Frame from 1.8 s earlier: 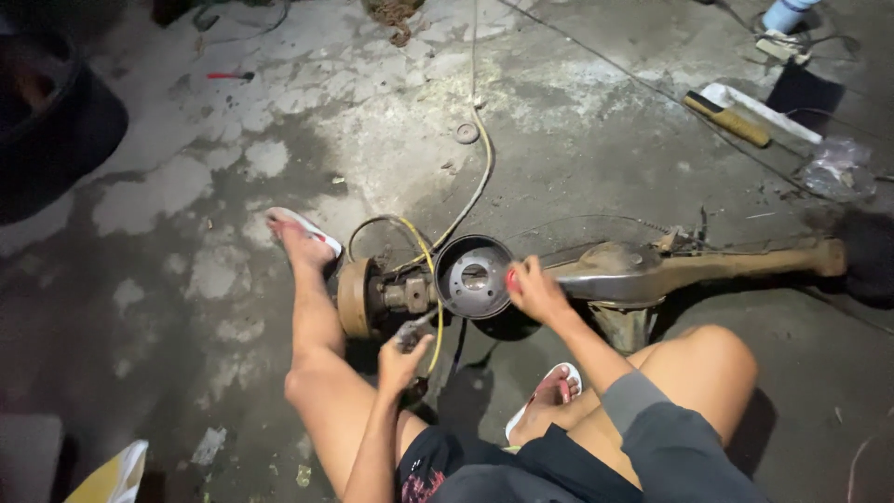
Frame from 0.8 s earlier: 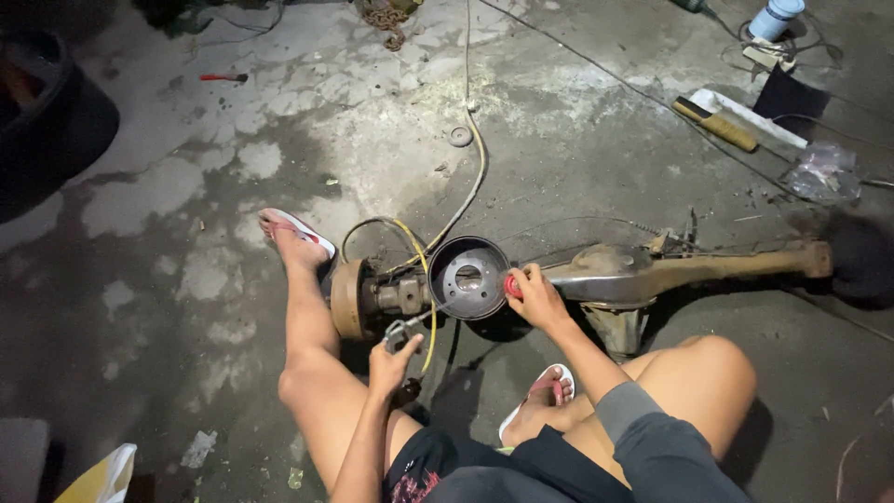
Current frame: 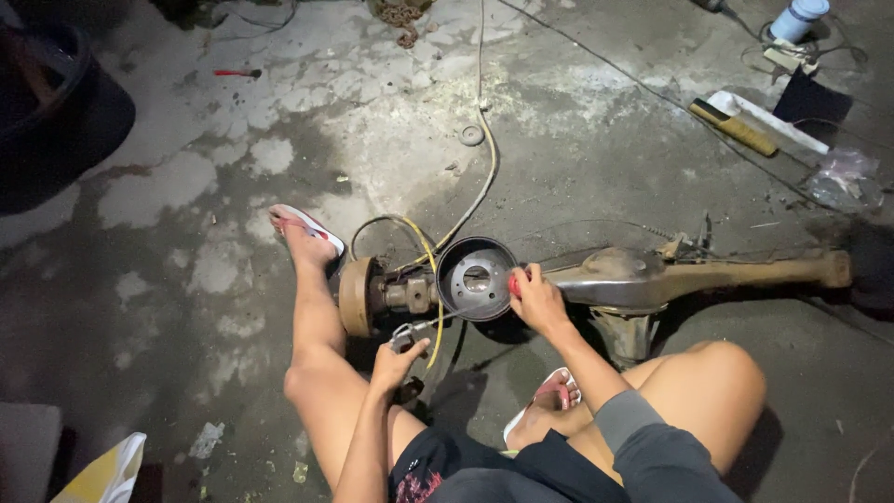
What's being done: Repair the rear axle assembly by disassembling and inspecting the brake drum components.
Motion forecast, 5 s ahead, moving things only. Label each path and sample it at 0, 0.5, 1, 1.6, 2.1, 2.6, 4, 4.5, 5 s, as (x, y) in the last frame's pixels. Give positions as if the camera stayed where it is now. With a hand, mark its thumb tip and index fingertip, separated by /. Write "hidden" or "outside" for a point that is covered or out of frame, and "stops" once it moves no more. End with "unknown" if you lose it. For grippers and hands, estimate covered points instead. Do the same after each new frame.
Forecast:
metal air blow gun with long nozzle: (405, 335) (396, 332) (378, 325) (407, 344) (392, 329) (379, 327) (395, 336) (374, 333) (402, 336)
red spray can: (514, 285) (507, 285) (500, 298) (515, 288) (501, 302) (504, 300) (502, 303) (515, 285) (495, 306)
left hand: (430, 340)/(422, 345) (421, 337)/(415, 347) (401, 326)/(396, 331) (429, 352)/(422, 357) (412, 331)/(403, 337) (400, 328)/(394, 336) (417, 343)/(410, 354) (397, 337)/(392, 343) (422, 340)/(412, 344)
right hand: (514, 299)/(515, 274) (507, 302)/(506, 275) (500, 316)/(497, 290) (514, 305)/(514, 278) (504, 320)/(496, 294) (504, 318)/(498, 292) (501, 321)/(494, 299) (510, 300)/(505, 281) (491, 323)/(485, 302)

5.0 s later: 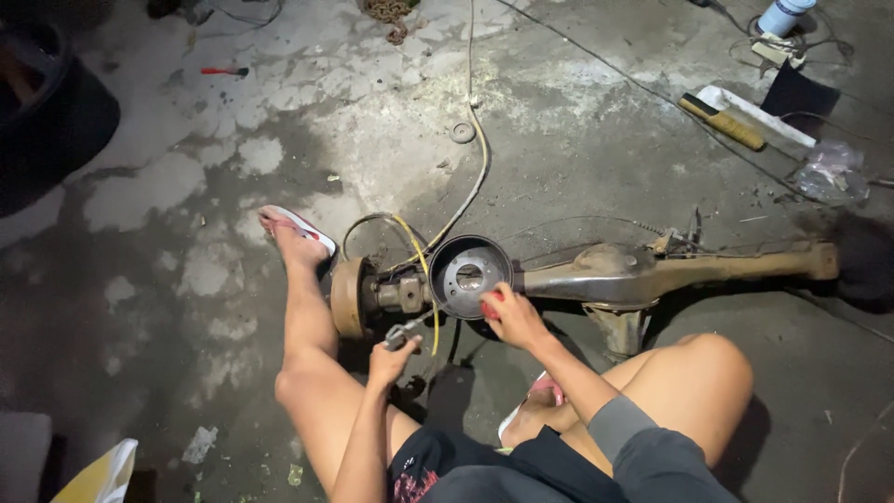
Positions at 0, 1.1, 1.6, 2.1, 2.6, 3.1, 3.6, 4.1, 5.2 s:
metal air blow gun with long nozzle: (398, 335) (392, 335) (390, 338) (376, 334) (378, 334) (394, 342) (385, 333) (375, 338) (374, 334)
red spray can: (492, 305) (495, 306) (492, 309) (503, 290) (509, 289) (485, 314) (504, 294) (507, 292) (509, 289)
left hand: (419, 339)/(408, 343) (413, 340)/(406, 350) (409, 342)/(403, 354) (400, 338)/(395, 352) (400, 338)/(396, 351) (417, 345)/(410, 353) (407, 338)/(403, 350) (398, 340)/(394, 351) (397, 332)/(390, 346)
right hand: (487, 322)/(481, 301) (493, 323)/(488, 299) (492, 325)/(485, 300) (502, 302)/(501, 279) (506, 305)/(506, 278) (487, 333)/(479, 305) (503, 312)/(501, 286) (504, 309)/(502, 282) (508, 306)/(505, 279)

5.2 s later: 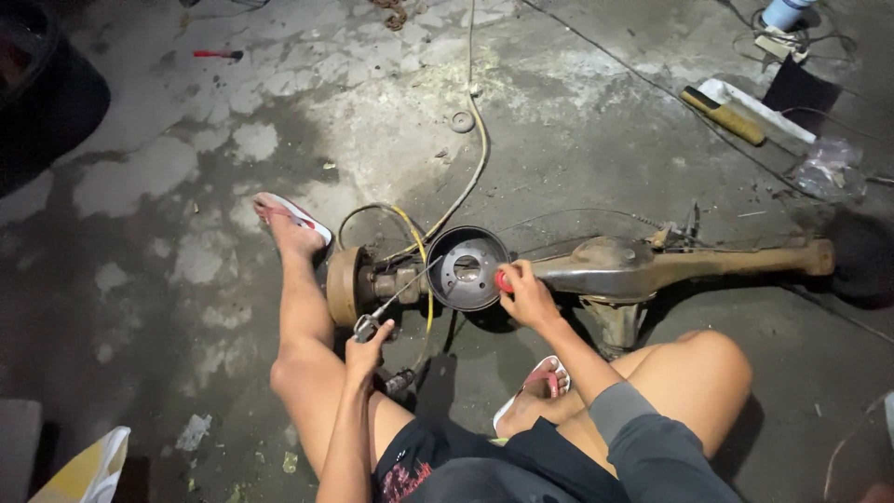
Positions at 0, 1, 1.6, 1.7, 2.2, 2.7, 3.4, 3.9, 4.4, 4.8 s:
metal air blow gun with long nozzle: (367, 327) (373, 324) (376, 327) (386, 328) (370, 325) (377, 327) (369, 326) (387, 331) (372, 328) (368, 326)
red spray can: (504, 279) (497, 278) (494, 286) (490, 294) (506, 276) (490, 291) (495, 285) (483, 305) (499, 284) (497, 283)
left hand: (391, 324)/(384, 338) (388, 323)/(381, 323) (400, 327)/(390, 333) (409, 328)/(399, 333) (390, 320)/(385, 334) (398, 327)/(392, 343) (390, 323)/(384, 338) (410, 330)/(403, 346) (395, 323)/(388, 343) (390, 323)/(385, 342)
right hand: (503, 297)/(500, 270) (495, 300)/(491, 273) (495, 304)/(488, 277) (491, 310)/(484, 285) (504, 293)/(503, 267) (489, 311)/(483, 284) (494, 306)/(491, 276) (486, 323)/(477, 296) (498, 302)/(495, 273) (496, 301)/(495, 271)

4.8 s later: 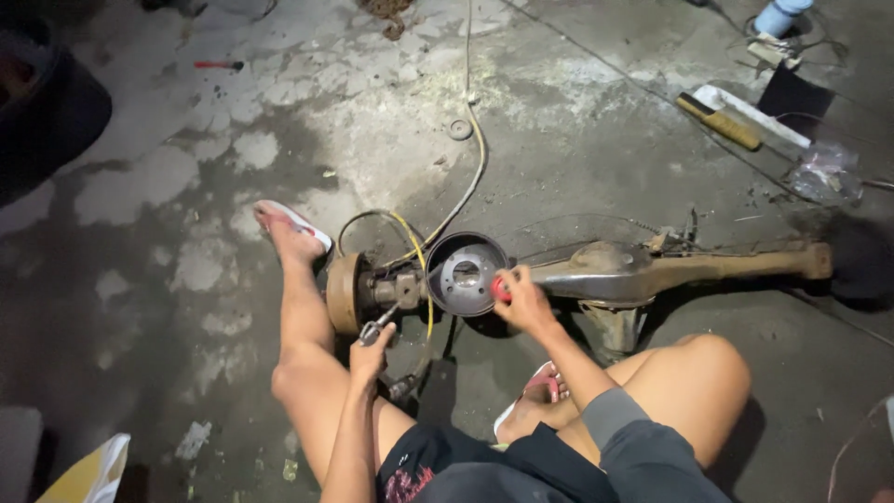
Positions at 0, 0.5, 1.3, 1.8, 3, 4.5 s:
metal air blow gun with long nozzle: (372, 331) (372, 333) (373, 335) (394, 338) (391, 338) (369, 332)
red spray can: (500, 288) (497, 290) (501, 290) (483, 312) (487, 305) (490, 296)
left hand: (393, 328)/(389, 347) (394, 330)/(387, 346) (396, 333)/(391, 349) (415, 340)/(407, 352) (411, 336)/(406, 350) (391, 331)/(386, 343)
right hand: (499, 305)/(498, 276) (496, 310)/(492, 281) (499, 307)/(498, 277) (483, 330)/(477, 303) (484, 321)/(478, 296) (482, 311)/(487, 285)

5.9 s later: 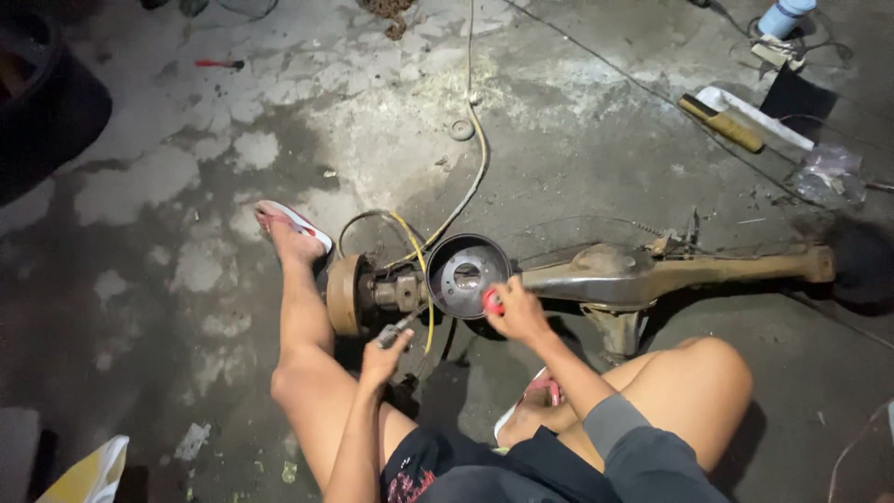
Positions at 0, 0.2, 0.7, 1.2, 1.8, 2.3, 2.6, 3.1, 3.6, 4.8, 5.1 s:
metal air blow gun with long nozzle: (391, 334) (384, 337) (400, 341) (381, 333) (391, 339) (389, 336) (398, 335) (384, 332) (371, 334) (382, 335) (367, 330)
red spray can: (493, 300) (495, 300) (483, 314) (499, 296) (498, 303) (486, 308) (491, 305) (497, 297) (505, 290) (495, 296) (507, 280)
left hand: (412, 330)/(405, 339) (406, 337)/(399, 349) (420, 342)/(413, 353) (403, 334)/(396, 351) (414, 335)/(407, 350) (410, 331)/(405, 348) (419, 334)/(412, 349) (407, 333)/(400, 351) (395, 334)/(390, 351) (406, 336)/(400, 352) (387, 326)/(382, 344)
right hand: (490, 314)/(493, 289) (489, 315)/(494, 290) (478, 330)/(481, 302) (493, 310)/(500, 285) (493, 315)/(498, 290) (482, 326)/(484, 297) (486, 322)/(489, 293) (493, 311)/(497, 286) (499, 306)/(504, 279) (490, 312)/(495, 284) (502, 296)/(508, 269)

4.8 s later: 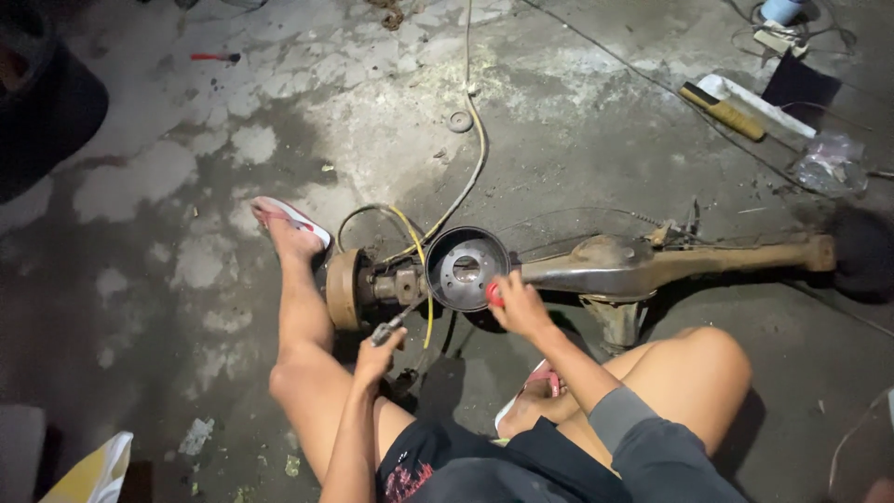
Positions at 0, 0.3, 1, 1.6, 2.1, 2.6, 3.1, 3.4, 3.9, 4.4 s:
red spray can: (496, 292) (507, 275) (508, 258) (510, 254) (514, 251) (480, 232) (454, 243) (486, 235) (470, 233) (451, 252)
left hand: (406, 333)/(400, 349) (388, 324)/(383, 341) (406, 327)/(399, 343) (415, 325)/(409, 338) (406, 327)/(401, 340) (404, 327)/(398, 338) (410, 328)/(405, 341) (409, 328)/(402, 343) (393, 323)/(389, 335) (394, 323)/(391, 334)
right hand: (491, 308)/(495, 280) (503, 292)/(509, 265) (505, 269)/(512, 246) (507, 263)/(515, 245) (508, 261)/(520, 241) (480, 247)/(482, 221) (461, 256)/(449, 231) (483, 245)/(500, 223) (471, 250)/(476, 225) (441, 244)/(456, 236)

